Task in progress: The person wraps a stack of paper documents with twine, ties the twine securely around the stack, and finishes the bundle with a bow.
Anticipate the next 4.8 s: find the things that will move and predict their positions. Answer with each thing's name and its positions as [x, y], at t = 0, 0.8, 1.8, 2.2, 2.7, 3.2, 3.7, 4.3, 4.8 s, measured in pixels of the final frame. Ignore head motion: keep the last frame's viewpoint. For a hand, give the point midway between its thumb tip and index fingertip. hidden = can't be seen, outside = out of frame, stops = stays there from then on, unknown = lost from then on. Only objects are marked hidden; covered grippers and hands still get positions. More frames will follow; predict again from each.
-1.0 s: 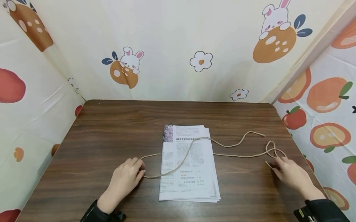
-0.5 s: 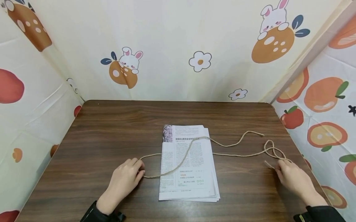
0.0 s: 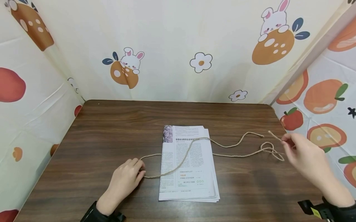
beige twine: [201, 139] [201, 139] [197, 157] [194, 156] [193, 155] [193, 155] [192, 146] [189, 150] [190, 139]
left hand: [142, 172] [164, 161] [190, 155] [180, 152] [164, 147] [146, 140] [127, 135] [107, 138] [80, 153]
right hand: [286, 144] [236, 136] [200, 160] [223, 155] [235, 161] [234, 171] [240, 177] [238, 161] [217, 131]

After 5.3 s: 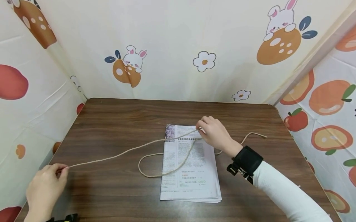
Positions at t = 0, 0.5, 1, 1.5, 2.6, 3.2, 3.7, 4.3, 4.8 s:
beige twine: [191, 140] [182, 146] [185, 145] [188, 153] [187, 146] [187, 139] [187, 137] [186, 137] [187, 144]
left hand: [64, 170] [82, 165] [133, 155] [169, 166] [172, 155] [167, 138] [165, 131] stops
right hand: [199, 130] [186, 143] [189, 144] [189, 150] [190, 158] [182, 158] [170, 149] [173, 148] [185, 163]

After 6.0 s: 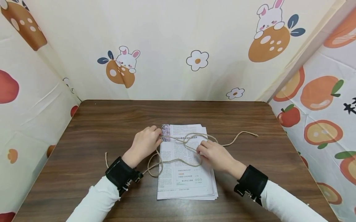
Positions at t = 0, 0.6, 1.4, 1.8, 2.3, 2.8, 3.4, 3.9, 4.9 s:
beige twine: [185, 144] [184, 144] [184, 144] [185, 145] [180, 150] [180, 148] [184, 147] [187, 155] [187, 155]
left hand: [161, 139] [177, 160] [173, 163] [159, 160] [134, 159] [116, 158] [97, 158] [106, 162] [138, 176]
right hand: [200, 155] [221, 140] [226, 147] [231, 146] [239, 145] [246, 141] [258, 141] [256, 142] [225, 141]

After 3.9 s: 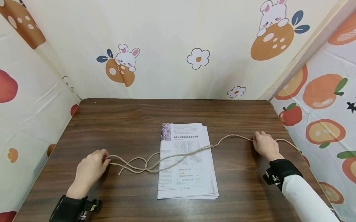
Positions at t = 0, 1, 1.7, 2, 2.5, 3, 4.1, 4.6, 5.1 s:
left hand: [106, 161] [139, 176] [131, 174] [120, 175] [97, 174] [99, 172] [152, 166] [143, 166] [142, 168]
right hand: [258, 141] [226, 141] [225, 144] [229, 142] [235, 139] [234, 141] [213, 145] [223, 140] [229, 141]

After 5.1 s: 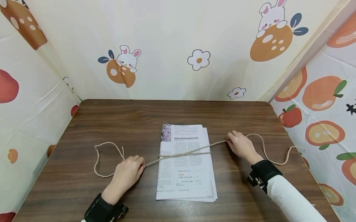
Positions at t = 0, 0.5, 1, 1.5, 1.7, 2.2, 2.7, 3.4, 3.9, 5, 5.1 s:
stack of printed papers: [186, 162] [186, 162] [186, 162] [186, 162] [186, 162] [186, 162] [186, 162] [185, 161] [182, 159] [186, 154] [186, 154]
left hand: [142, 168] [152, 165] [157, 164] [154, 166] [154, 167] [158, 175] [170, 184] [171, 188] [162, 173] [159, 157] [158, 159]
right hand: [230, 142] [221, 142] [211, 147] [216, 146] [216, 145] [213, 138] [204, 133] [202, 133] [214, 140] [223, 157] [222, 155]

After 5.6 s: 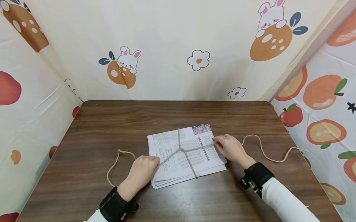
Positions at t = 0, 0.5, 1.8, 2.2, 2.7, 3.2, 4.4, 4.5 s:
left hand: [156, 166] [155, 161] [150, 151] stops
right hand: [216, 145] [218, 149] [221, 148] [222, 148] [221, 148] [219, 150] [216, 153] [216, 152]

